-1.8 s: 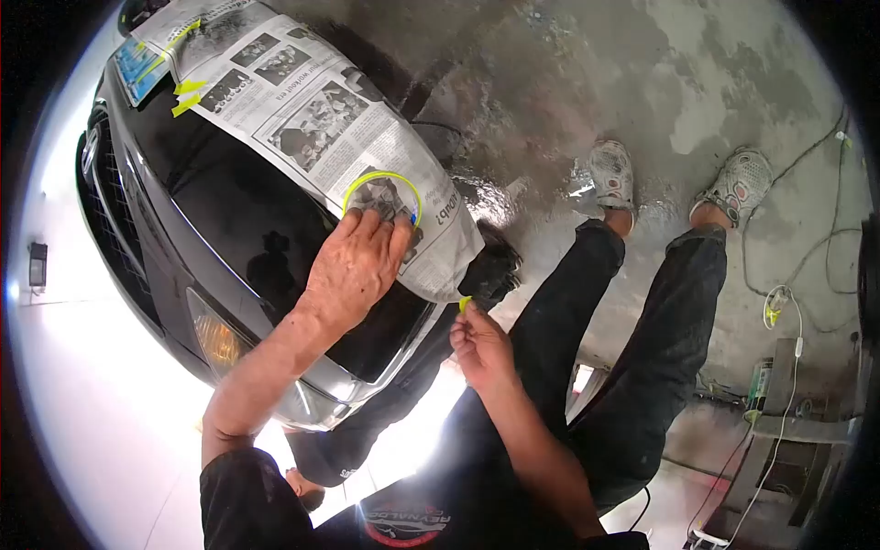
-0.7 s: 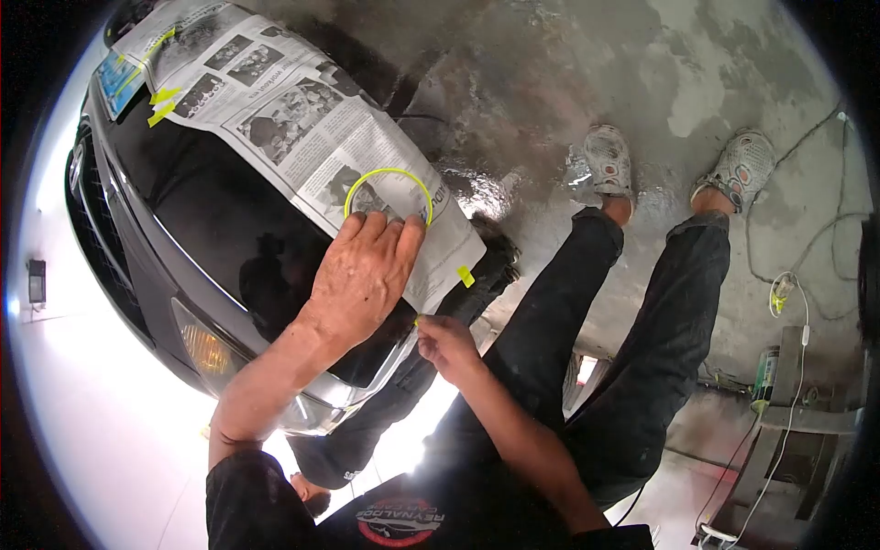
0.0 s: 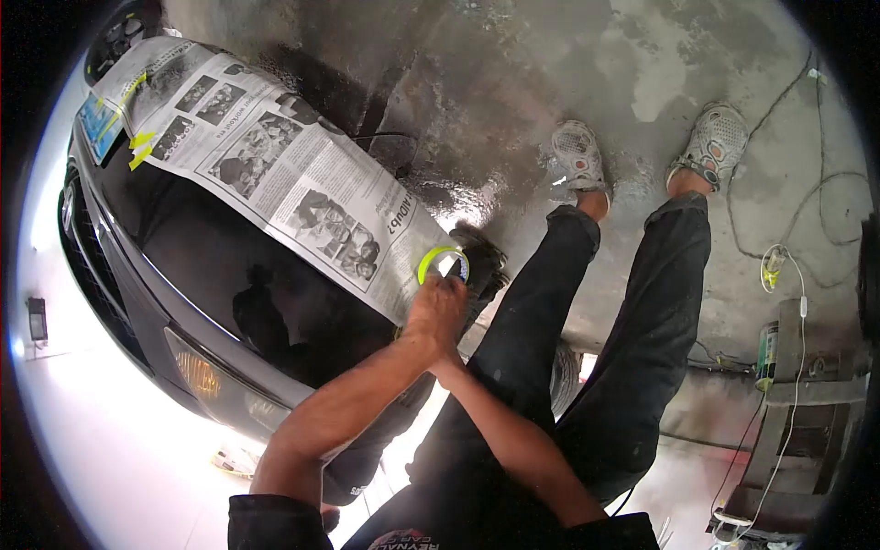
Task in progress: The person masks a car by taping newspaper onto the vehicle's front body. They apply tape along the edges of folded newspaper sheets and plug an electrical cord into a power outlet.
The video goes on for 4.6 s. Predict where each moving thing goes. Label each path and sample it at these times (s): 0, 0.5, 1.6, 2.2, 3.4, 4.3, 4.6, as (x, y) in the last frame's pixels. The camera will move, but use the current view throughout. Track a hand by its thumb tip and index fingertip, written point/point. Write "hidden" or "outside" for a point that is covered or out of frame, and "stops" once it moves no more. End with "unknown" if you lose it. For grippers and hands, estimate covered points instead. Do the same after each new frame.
neon yellow masking tape roll: (443, 269) (437, 288) (363, 395) (305, 374) hidden (419, 339) (426, 336)
left hand: (449, 305)/(451, 277) (446, 324)/(449, 305) (410, 438)/(389, 418) (345, 415)/(335, 413) (359, 271)/(319, 243) (419, 335)/(409, 301) (427, 336)/(419, 301)
right hand: (405, 332)/(408, 329) (425, 359)/(433, 347) (405, 419)/(381, 389) (345, 431)/(329, 399) (254, 215)/(263, 182) (229, 227)/(219, 223) (241, 213)/(234, 209)

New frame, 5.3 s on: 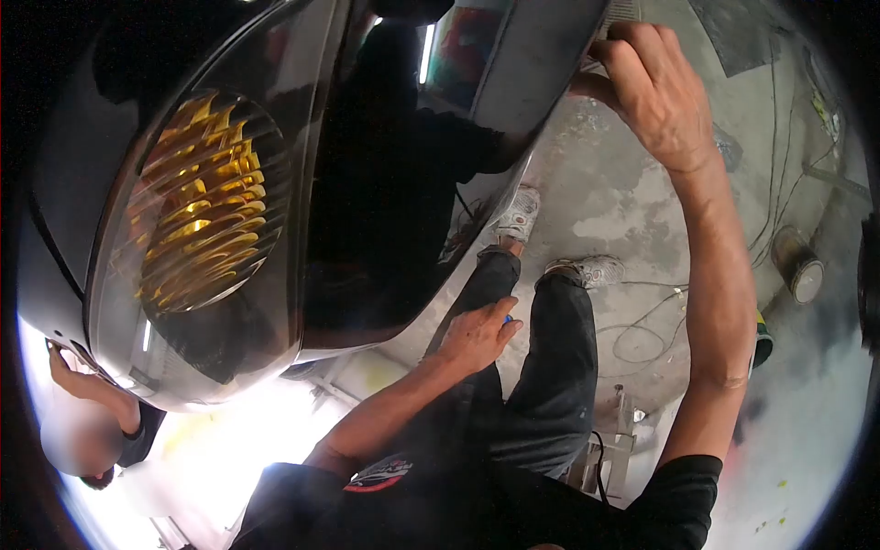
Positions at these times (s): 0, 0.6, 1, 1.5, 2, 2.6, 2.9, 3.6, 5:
neon yellow masking tape roll: (507, 319) (587, 336) (636, 388) (648, 423) (706, 484) hidden hidden hidden hidden
left hand: (517, 325)/(513, 298) (570, 358)/(583, 305) (631, 413)/(666, 378) (650, 445)/(679, 412) (695, 500)/(753, 480) unknown
right hand: (586, 73)/(597, 46) (597, 350)/(615, 329) (631, 395)/(632, 392) (652, 426)/(651, 422) (712, 475)/(731, 459) unknown

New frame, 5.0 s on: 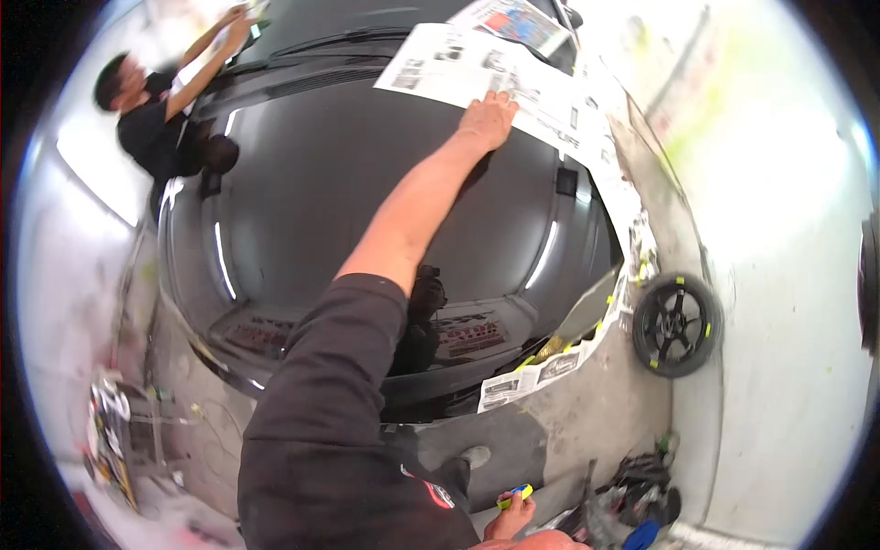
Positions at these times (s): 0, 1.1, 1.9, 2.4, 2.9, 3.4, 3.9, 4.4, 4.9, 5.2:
neon yellow masking tape roll: (516, 496) (597, 401) (539, 456) (402, 430) (409, 442) (415, 453) (335, 510) (254, 488) (213, 469) (181, 427)
newspaper sheet with red and blue advert: (461, 71) (450, 117) (480, 462) (327, 486) (253, 470) (302, 525) (282, 548) outside (219, 549) (192, 512)
GoodLife newspaper sheet: hidden hidden hidden (405, 504) (418, 535) (346, 540) (295, 537) (259, 531) (223, 507) (201, 457)
left hand: (509, 119)/(510, 107) (509, 138)/(499, 138) (515, 510)/(492, 466) (311, 479)/(303, 463) (325, 458)/(314, 456) (399, 515)/(398, 503) outside/(355, 547) (234, 536)/(225, 532) (205, 516)/(198, 509) (211, 529)/(208, 521)
right hand: (517, 493)/(520, 493) (564, 412)/(590, 402) (511, 482)/(527, 436) (406, 463)/(397, 421) (423, 477)/(395, 436) (425, 484)/(406, 458) (365, 534)/(331, 504) (273, 507)/(249, 482) (223, 486)/(217, 468) (192, 443)/(178, 423)

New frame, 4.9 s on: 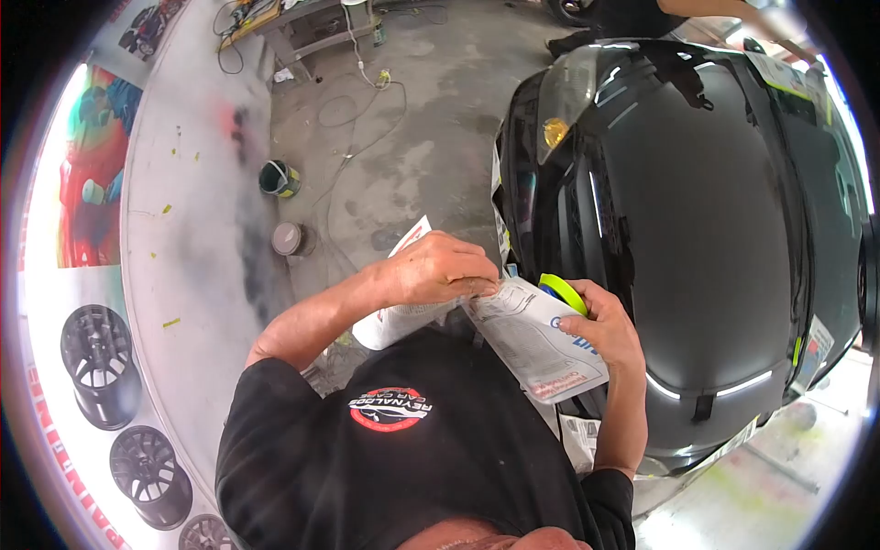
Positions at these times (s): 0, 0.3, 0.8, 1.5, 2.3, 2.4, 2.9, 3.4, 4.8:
neon yellow masking tape roll: (562, 294) (593, 228) (587, 100) (718, 179) (781, 243) (780, 243) (763, 201) (759, 172) (647, 28)
newspaper sheet with red and blue advert: (401, 309) (427, 237) (346, 111) (345, 27) (407, 5) (408, 3) outside outside outside
GoodLife newspaper sheet: (539, 341) (578, 265) (510, 117) (527, 35) (759, 168) (755, 161) (728, 134) (744, 128) (738, 76)
left hand: (488, 301)/(492, 284) (379, 242)/(380, 227) (275, 84)/(275, 86) (284, 18)/(283, 13) outside outside outside outside outside
right hand: (561, 326)/(558, 292) (590, 260)/(591, 218) (587, 125)/(588, 101) (611, 62)/(615, 62) (773, 226)/(772, 244) (775, 218)/(777, 247) (745, 172)/(770, 199) (735, 145)/(763, 170) (639, 30)/(645, 32)

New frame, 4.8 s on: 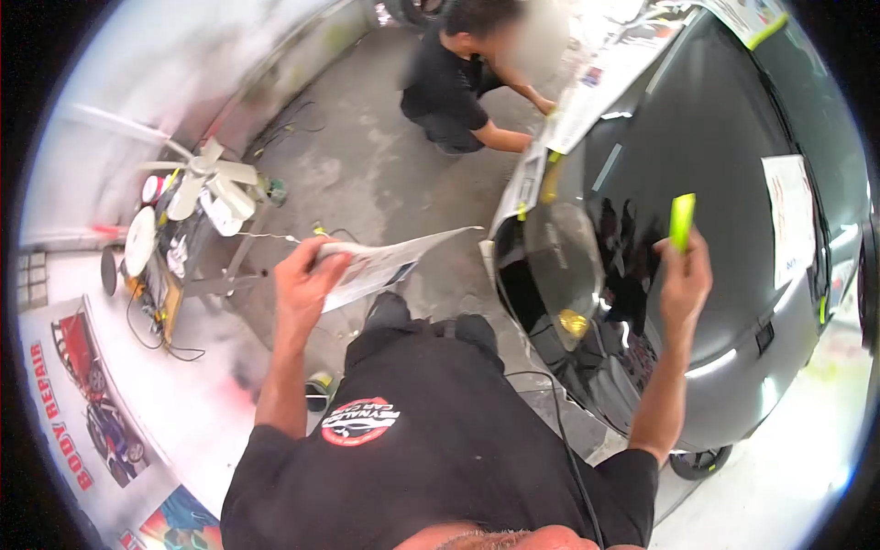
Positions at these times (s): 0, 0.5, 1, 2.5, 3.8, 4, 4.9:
neon yellow masking tape roll: (682, 223) (339, 160) (462, 205) (519, 246) (372, 259) (368, 266) (377, 285)
newspaper sheet with red and blue advert: (382, 265) (298, 199) (334, 208) (378, 192) (328, 305) (324, 301) (263, 202)
left hand: (339, 255)/(337, 244) (292, 191)/(297, 181) (268, 194)/(275, 189) (285, 184)/(301, 162) (339, 237)/(349, 225) (336, 241)/(341, 234) (292, 240)/(293, 221)
right hand: (673, 243)/(678, 226) (325, 206)/(344, 149) (433, 215)/(461, 188) (501, 244)/(517, 229) (365, 301)/(356, 278) (361, 306)/(355, 281) (383, 259)/(385, 264)

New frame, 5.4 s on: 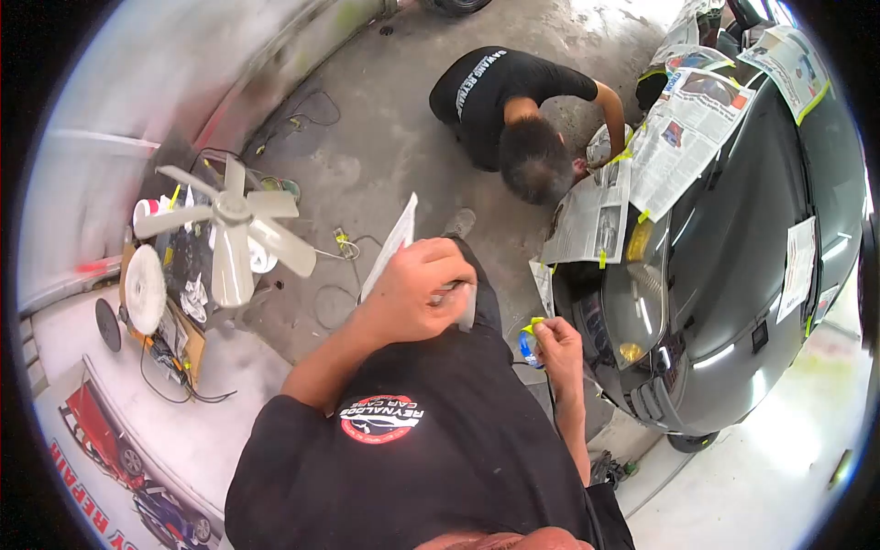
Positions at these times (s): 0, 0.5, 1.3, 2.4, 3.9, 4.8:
neon yellow masking tape roll: (532, 344) (528, 166) outside (476, 9) outside (511, 22)
newspaper sheet with red and blue advert: (395, 247) (477, 80) outside outside outside outside
left hand: (459, 285)/(465, 282) (459, 75)/(463, 66) outside outside outside outside
right hand: (538, 322)/(534, 327) (531, 161)/(526, 169) outside (467, 11)/(492, 5) outside (497, 20)/(535, 18)

